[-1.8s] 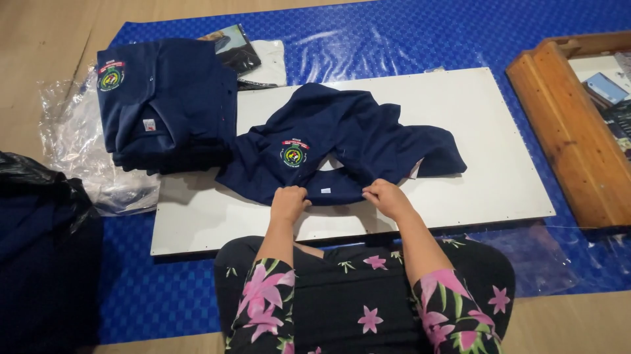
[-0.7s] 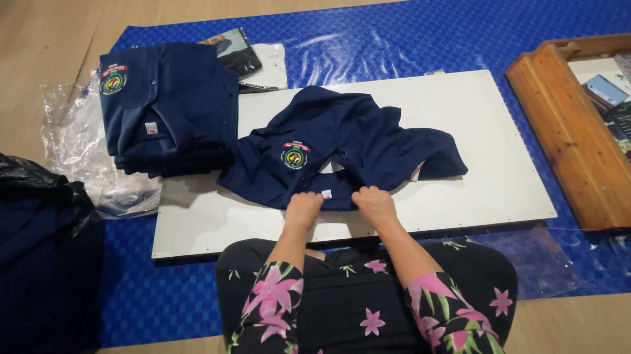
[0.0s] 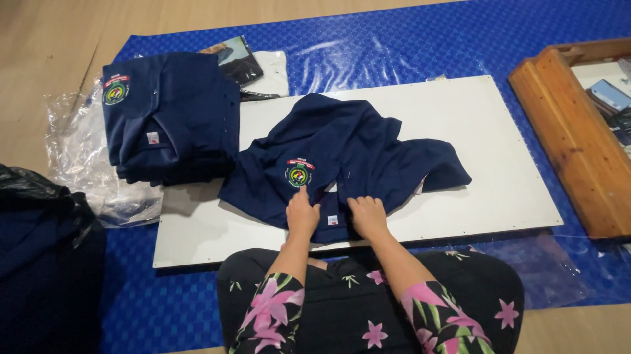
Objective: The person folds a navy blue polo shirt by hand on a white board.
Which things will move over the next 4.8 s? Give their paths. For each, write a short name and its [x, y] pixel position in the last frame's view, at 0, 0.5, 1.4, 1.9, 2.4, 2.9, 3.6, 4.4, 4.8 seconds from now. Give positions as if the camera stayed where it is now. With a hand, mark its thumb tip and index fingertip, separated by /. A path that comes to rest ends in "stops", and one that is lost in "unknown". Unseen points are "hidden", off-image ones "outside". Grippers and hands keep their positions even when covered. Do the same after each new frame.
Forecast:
navy blue polo shirt: [340, 161] [336, 177] stops
left hand: [317, 207]/[304, 187] [335, 221]/[333, 221] [334, 222]/[328, 212] [333, 225]/[327, 214] [334, 218]/[326, 210] [328, 216]/[323, 214] [332, 219]/[329, 218] [336, 214]/[332, 210] [334, 210]/[336, 210]
right hand: [353, 215]/[349, 202] [338, 244]/[339, 238] [341, 222]/[336, 216] [338, 222]/[336, 216] [337, 221]/[337, 213] [336, 220]/[339, 219] [336, 220]/[337, 226] [336, 213]/[339, 217] [339, 212]/[340, 213]

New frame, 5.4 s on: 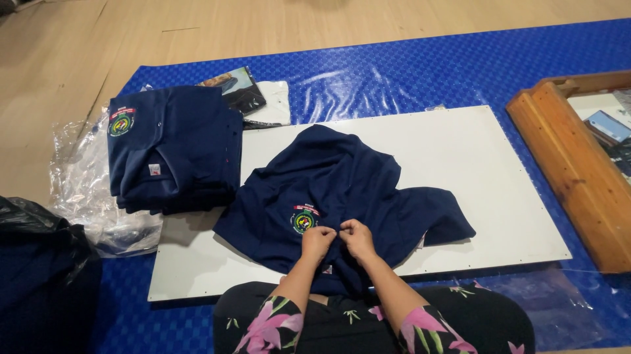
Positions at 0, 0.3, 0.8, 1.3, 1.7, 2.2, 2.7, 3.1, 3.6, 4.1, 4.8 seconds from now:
right hand: [341, 234]/[340, 227] [335, 227]/[339, 224] [337, 230]/[341, 225] [340, 231]/[343, 227] [339, 231]/[341, 230] [341, 231]/[344, 230] [341, 230]/[346, 232] [344, 230]/[346, 232] [340, 230]/[342, 233] [337, 233]/[338, 213] [354, 221]/[358, 221]

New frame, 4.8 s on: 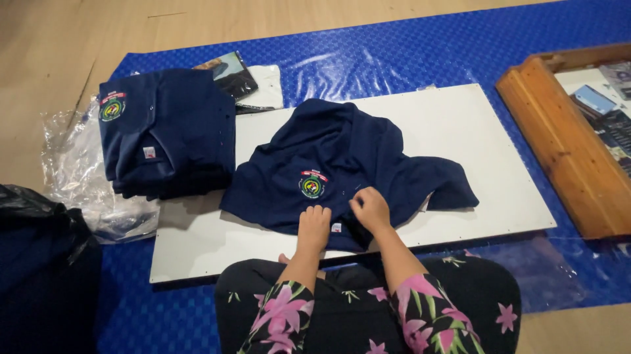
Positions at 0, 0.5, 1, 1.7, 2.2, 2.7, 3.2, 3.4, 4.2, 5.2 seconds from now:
left hand: [327, 218]/[326, 217] [332, 236]/[327, 230] [341, 221]/[345, 219] [339, 218]/[338, 215] [343, 217]/[341, 214] [344, 219]/[340, 216] [344, 219]/[340, 215] [347, 218]/[342, 215] [346, 214]/[345, 211] [344, 212]/[345, 210]
right hand: [351, 200]/[355, 200] [351, 235]/[345, 232] [355, 223]/[353, 220] [348, 222]/[350, 218] [348, 222]/[351, 220] [347, 221]/[351, 221] [345, 219]/[349, 221] [345, 219]/[350, 222] [345, 217]/[349, 210] [348, 210]/[353, 203]

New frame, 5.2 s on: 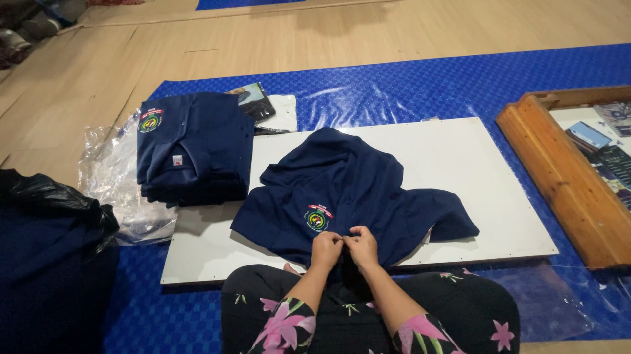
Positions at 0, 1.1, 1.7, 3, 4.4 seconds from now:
navy blue polo shirt: [342, 200] [342, 200] [343, 200] [342, 200] [353, 189]
left hand: [341, 240]/[342, 238] [339, 240]/[339, 244] [344, 240]/[343, 245] [342, 242]/[340, 248] [312, 224]/[310, 223]
right hand: [344, 238]/[350, 231] [344, 238]/[350, 231] [349, 240]/[351, 237] [348, 240]/[349, 240] [370, 223]/[368, 215]

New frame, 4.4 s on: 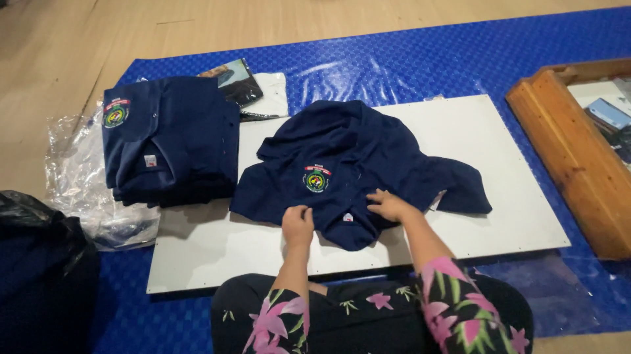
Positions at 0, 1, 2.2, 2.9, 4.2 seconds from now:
navy blue polo shirt: [350, 170] [345, 164] [343, 174] [332, 164] [326, 162]
left hand: [309, 208]/[306, 207] [314, 214]/[315, 222] [348, 254]/[349, 239] [299, 217]/[299, 217] [334, 217]/[325, 222]
right hand: [368, 205]/[366, 196] [368, 213]/[366, 216] [428, 191]/[433, 186] [396, 207]/[394, 193] [369, 210]/[372, 204]

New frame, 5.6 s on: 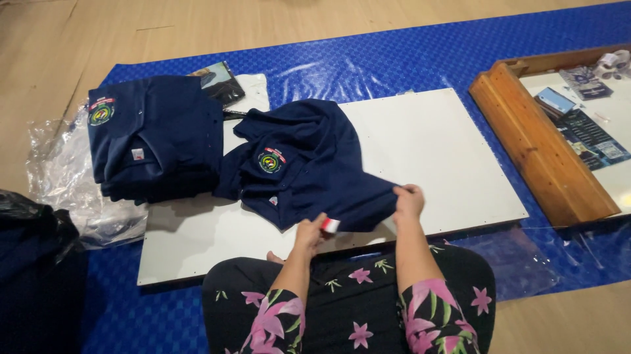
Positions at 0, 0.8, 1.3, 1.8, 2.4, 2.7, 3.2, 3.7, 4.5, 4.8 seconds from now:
navy blue polo shirt: [306, 167] [313, 168] [334, 163] [338, 166] [337, 177] [337, 179] [333, 186] [331, 186] [351, 191] [373, 192]
left hand: [325, 214]/[321, 222] [295, 216]/[281, 217] [300, 226]/[303, 220] [292, 229]/[297, 224] [308, 240]/[301, 239] [284, 205]/[280, 196] [278, 204]/[272, 212] [288, 210]/[285, 209] [347, 250]/[338, 245] [334, 231]/[300, 209]
right hand: [394, 188]/[403, 186] [341, 236]/[336, 233] [416, 194]/[416, 189] [340, 232]/[335, 229] [351, 211]/[349, 199] [357, 221]/[353, 208] [345, 247]/[348, 245] [341, 211]/[339, 207] [311, 211]/[312, 213] [425, 167]/[421, 167]

